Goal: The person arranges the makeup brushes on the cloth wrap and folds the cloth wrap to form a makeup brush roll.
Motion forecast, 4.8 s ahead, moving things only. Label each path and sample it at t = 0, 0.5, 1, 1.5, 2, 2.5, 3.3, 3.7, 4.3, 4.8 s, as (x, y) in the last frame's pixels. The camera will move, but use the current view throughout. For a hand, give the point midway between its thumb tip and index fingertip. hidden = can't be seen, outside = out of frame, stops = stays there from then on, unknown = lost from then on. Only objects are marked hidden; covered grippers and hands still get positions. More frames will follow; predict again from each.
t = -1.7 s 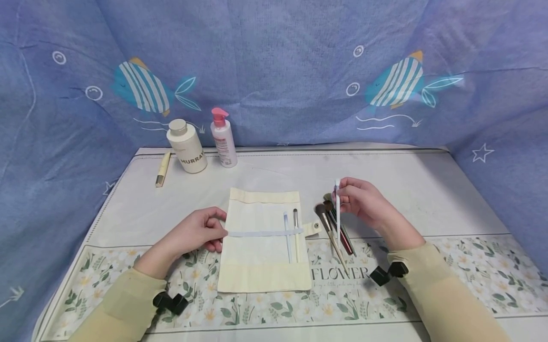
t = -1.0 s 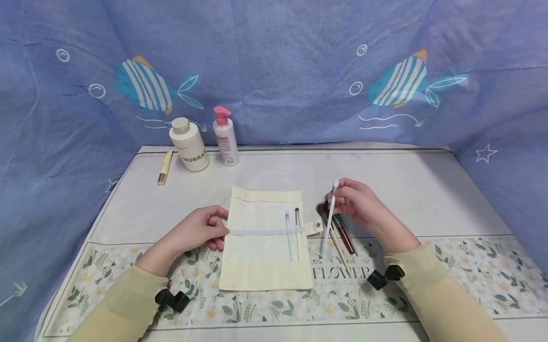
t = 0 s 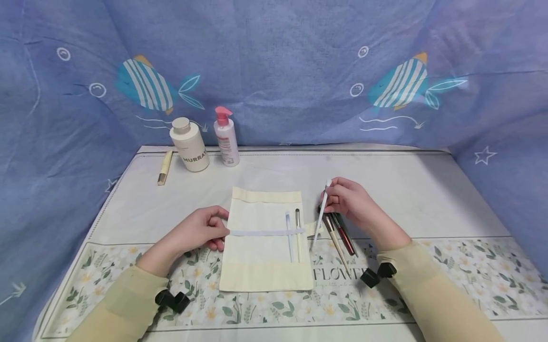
white makeup brush with white bristles: (322, 211) (311, 208) (303, 207) (299, 206) (292, 203) (291, 203) (288, 203) (286, 206) (284, 212) (282, 218)
right hand: (328, 190) (318, 188) (310, 187) (305, 185) (299, 183) (299, 182) (294, 182) (290, 186) (286, 191) (284, 196)

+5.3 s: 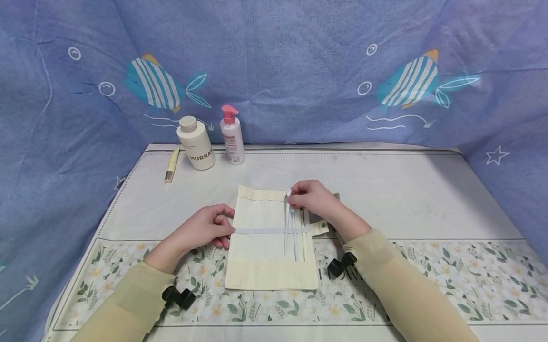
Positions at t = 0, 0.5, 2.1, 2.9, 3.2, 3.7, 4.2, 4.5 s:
white makeup brush with white bristles: (287, 221) (286, 226) (286, 232) stops
right hand: (288, 200) (286, 203) (286, 205) (317, 186) (326, 190) (338, 198) (345, 208) (345, 209)

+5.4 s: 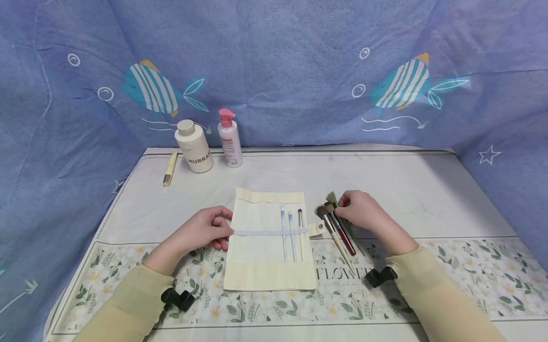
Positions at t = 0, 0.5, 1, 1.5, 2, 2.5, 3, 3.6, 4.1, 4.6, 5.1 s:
green makeup brush: (344, 219) (344, 219) (340, 214) (329, 211) (321, 208) (307, 207) (300, 205) (291, 205) (285, 204) (282, 198) (278, 204)
right hand: (341, 211) (341, 209) (335, 202) (326, 198) (319, 193) (310, 191) (302, 190) (293, 190) (290, 188) (288, 184) (283, 189)

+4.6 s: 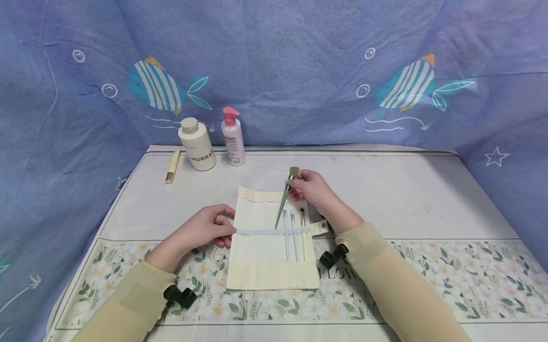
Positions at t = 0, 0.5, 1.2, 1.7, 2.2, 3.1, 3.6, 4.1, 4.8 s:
green makeup brush: (284, 198) (281, 204) (279, 209) (277, 217) (276, 222) (275, 227) stops
right hand: (291, 183) (286, 189) (283, 193) (283, 200) (282, 202) (282, 207) (279, 204) (295, 193) (309, 190)

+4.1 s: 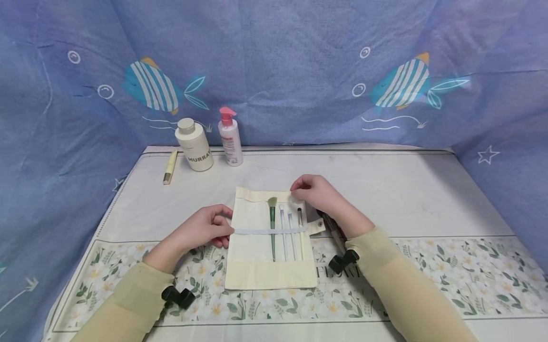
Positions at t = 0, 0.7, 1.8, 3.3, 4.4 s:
dark red makeup brush: hidden (342, 230) (342, 230) (344, 228) (329, 210)
right hand: (292, 193) (306, 189) (333, 209) (336, 214) (325, 198)

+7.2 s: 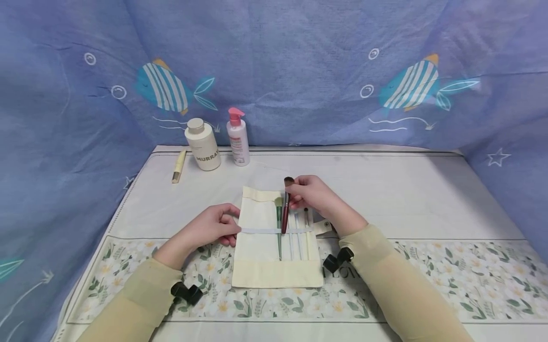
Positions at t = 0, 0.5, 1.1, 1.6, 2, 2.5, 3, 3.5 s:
dark red makeup brush: (286, 205) (277, 204) (274, 201) (271, 204) (270, 207) (269, 212) (268, 219) (266, 225)
right hand: (288, 192) (279, 191) (277, 188) (274, 190) (272, 194) (270, 199) (271, 206) (270, 212)

